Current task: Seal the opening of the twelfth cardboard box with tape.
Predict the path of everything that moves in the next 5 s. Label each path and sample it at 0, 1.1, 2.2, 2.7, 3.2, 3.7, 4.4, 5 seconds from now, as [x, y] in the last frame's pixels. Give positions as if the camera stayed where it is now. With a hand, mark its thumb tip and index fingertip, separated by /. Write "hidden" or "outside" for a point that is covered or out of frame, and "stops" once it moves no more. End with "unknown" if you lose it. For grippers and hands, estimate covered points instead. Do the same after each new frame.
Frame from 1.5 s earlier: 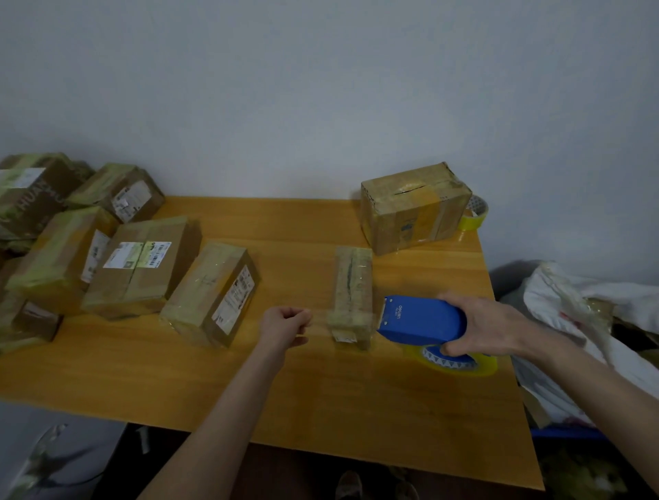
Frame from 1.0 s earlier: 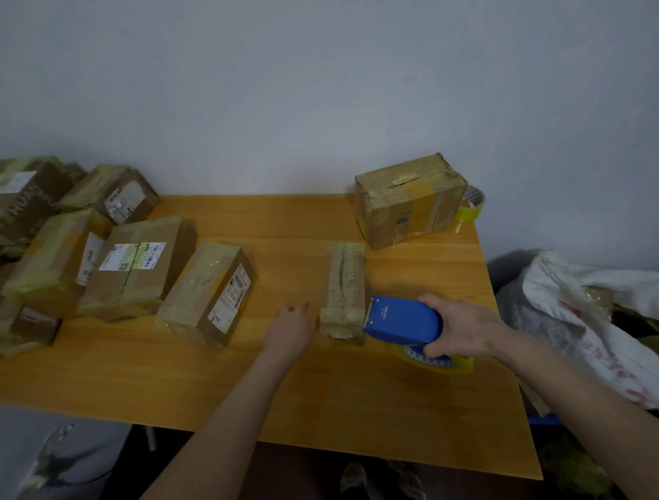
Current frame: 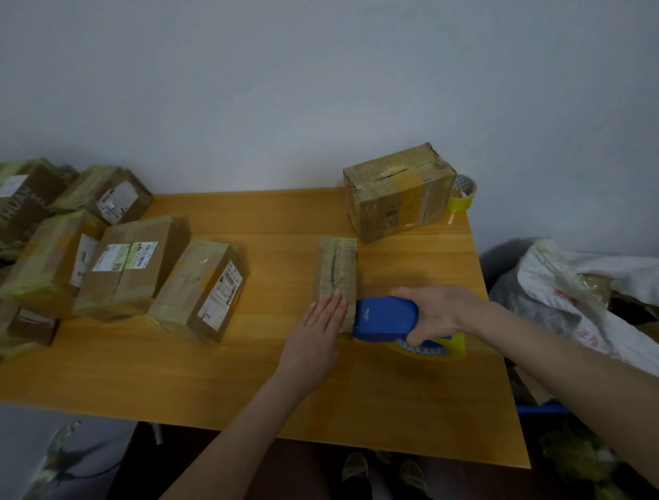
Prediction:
blue tape dispenser with yellow roll: [406, 326] [440, 319] [413, 305] stops
small narrow cardboard box: [337, 281] [324, 282] [333, 277] [337, 277] [336, 277] [335, 276] [336, 277] [284, 285]
left hand: [335, 331]/[342, 290] [321, 328]/[328, 287] [315, 301]/[308, 287] [327, 312]/[312, 301] [327, 315]/[314, 292] [324, 315]/[323, 290] [314, 294]/[315, 318] [192, 290]/[169, 283]
right hand: [406, 342]/[383, 298] [419, 306]/[427, 292] [337, 296]/[344, 273] [339, 313]/[348, 279] [335, 319]/[345, 285] [346, 313]/[347, 281] [345, 288]/[349, 280] [276, 299]/[295, 295]

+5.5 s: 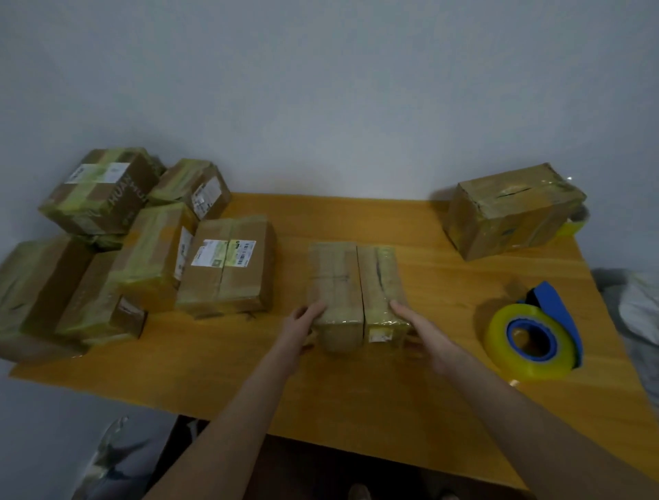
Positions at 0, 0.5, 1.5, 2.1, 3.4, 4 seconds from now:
small narrow cardboard box: [382, 292] [419, 227] [221, 148] [258, 165] [265, 191] [249, 193]
taped cardboard box with white side label: [337, 295] [331, 222] [127, 132] [164, 141] [227, 182] [209, 180]
left hand: [327, 305]/[318, 308] [319, 238]/[318, 240] [113, 141]/[123, 147] [150, 151]/[156, 156] [219, 180]/[220, 187] [219, 188]/[225, 184]
right hand: [384, 304]/[391, 314] [434, 243]/[426, 249] [232, 153]/[233, 162] [263, 170]/[274, 179] [272, 195]/[285, 200] [263, 201]/[267, 206]

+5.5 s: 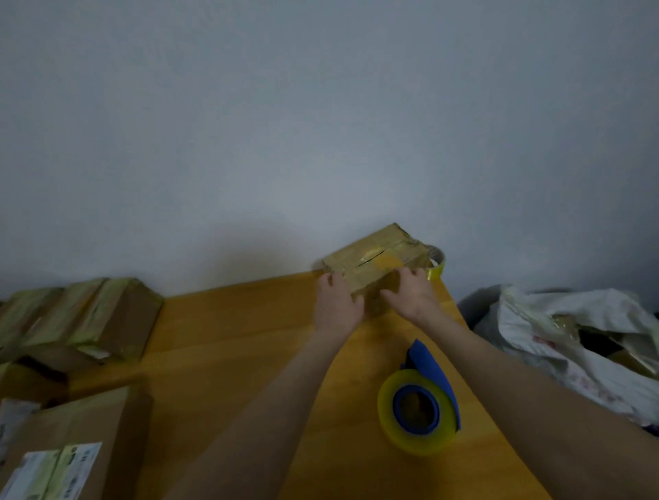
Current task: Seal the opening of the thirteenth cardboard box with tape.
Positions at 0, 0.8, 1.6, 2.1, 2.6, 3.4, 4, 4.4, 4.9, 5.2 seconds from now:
blue tape dispenser with yellow roll: [420, 403] [420, 403] [420, 403] [420, 403] [420, 403] [419, 399] [456, 385] [466, 338] [393, 371] [383, 381]
large worn cardboard box with orange tape: [375, 264] [314, 318] [295, 383] [306, 357] [310, 358] [307, 403] [342, 410] [375, 415] [381, 441] [381, 441]
small yellow tape roll: [435, 263] [435, 263] [370, 358] [400, 276] [405, 274] stops
left hand: [358, 293]/[340, 270] [269, 312]/[244, 309] [328, 350]/[304, 319] [336, 322]/[320, 295] [277, 320]/[255, 308] [262, 375]/[233, 360] [289, 397]/[262, 370] [333, 416]/[292, 383] [321, 367]/[326, 374] [304, 369]/[315, 378]
right hand: [381, 288]/[397, 268] [350, 301]/[364, 305] [368, 370]/[385, 372] [408, 284]/[407, 286] [378, 288]/[379, 279] [423, 410]/[441, 404] [441, 388]/[457, 363] [476, 347]/[458, 309] [413, 390]/[383, 339] [393, 396]/[356, 339]

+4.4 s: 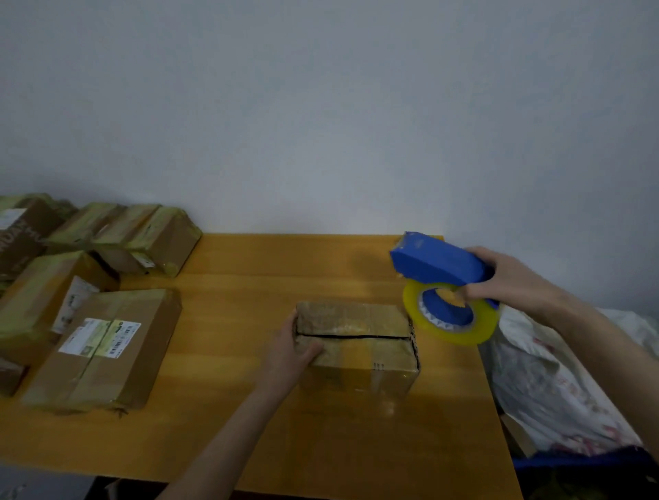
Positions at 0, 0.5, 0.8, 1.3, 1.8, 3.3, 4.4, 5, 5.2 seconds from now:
blue tape dispenser with yellow roll: [445, 289] [374, 296] [364, 301] [393, 309] [391, 313] [411, 317] [384, 319] [415, 336] [415, 335]
large worn cardboard box with orange tape: [356, 345] [353, 352] [353, 352] [353, 352] [353, 352] [359, 346] [326, 344] [324, 339] [324, 339]
left hand: [321, 339]/[293, 309] [318, 290]/[321, 298] [305, 292]/[312, 302] [260, 314]/[261, 322] [290, 334]/[275, 323] [350, 366]/[345, 316] [331, 361]/[326, 313] [348, 359]/[349, 316] [348, 357]/[353, 314]
right hand: [452, 299]/[446, 266] [388, 316]/[372, 272] [370, 317]/[349, 266] [395, 319]/[377, 280] [390, 326]/[368, 285] [392, 320]/[386, 280] [368, 320]/[361, 278] [411, 348]/[396, 314] [412, 348]/[397, 313]

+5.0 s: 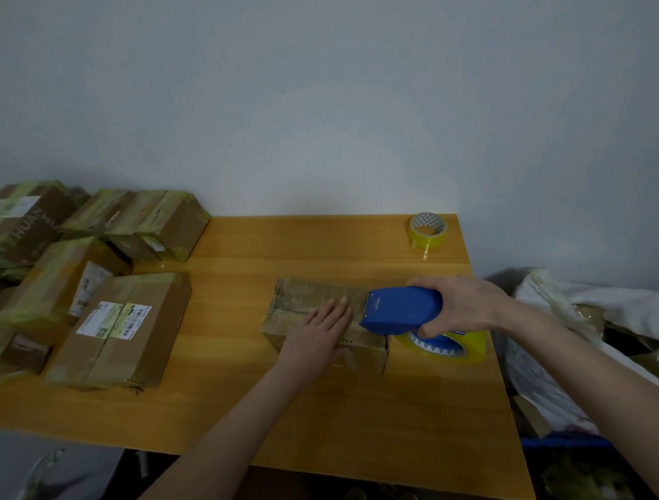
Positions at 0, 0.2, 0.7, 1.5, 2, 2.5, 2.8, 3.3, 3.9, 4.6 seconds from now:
blue tape dispenser with yellow roll: [420, 321] [420, 320] [410, 320] [435, 337] [430, 342] [438, 343] [455, 321] [419, 281] [415, 272] [398, 302]
large worn cardboard box with orange tape: [326, 324] [327, 323] [316, 320] [320, 317] [322, 315] [321, 316] [310, 305] [334, 287] [345, 288] [345, 288]
left hand: [352, 343]/[353, 300] [351, 341]/[357, 298] [340, 337]/[347, 297] [372, 347]/[366, 301] [371, 353]/[370, 304] [382, 350]/[367, 301] [345, 335]/[347, 298] [337, 327]/[342, 286] [351, 245]/[351, 260] [336, 289]/[337, 298]
right hand: [415, 334]/[401, 298] [417, 333]/[401, 297] [413, 336]/[396, 295] [447, 364]/[422, 309] [434, 359]/[414, 309] [419, 343]/[413, 312] [441, 319]/[441, 295] [419, 292]/[419, 259] [433, 293]/[406, 239] [403, 324]/[396, 276]

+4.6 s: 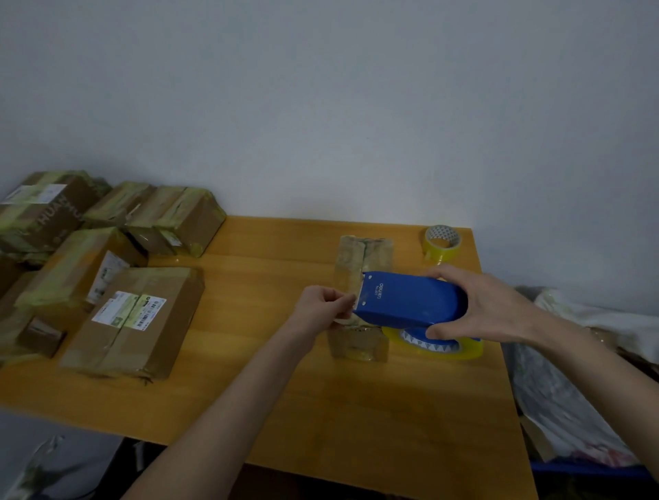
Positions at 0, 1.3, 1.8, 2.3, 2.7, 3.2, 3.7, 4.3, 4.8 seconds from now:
blue tape dispenser with yellow roll: [418, 311] [440, 341] [466, 346] [444, 340] [458, 350] [462, 325] [436, 335] [442, 334] [442, 334]
left hand: [353, 295]/[354, 303] [304, 313]/[292, 288] [375, 350]/[386, 311] [373, 351]/[383, 310] [372, 355]/[384, 314] [380, 342]/[388, 300] [318, 318]/[313, 294] [336, 318]/[321, 300] [333, 324]/[325, 314]
right hand: [422, 333]/[417, 286] [441, 362]/[429, 316] [470, 367]/[451, 317] [436, 352]/[420, 315] [438, 363]/[429, 332] [454, 313]/[461, 308] [451, 320]/[454, 335] [363, 323]/[391, 300] [377, 327]/[394, 306]

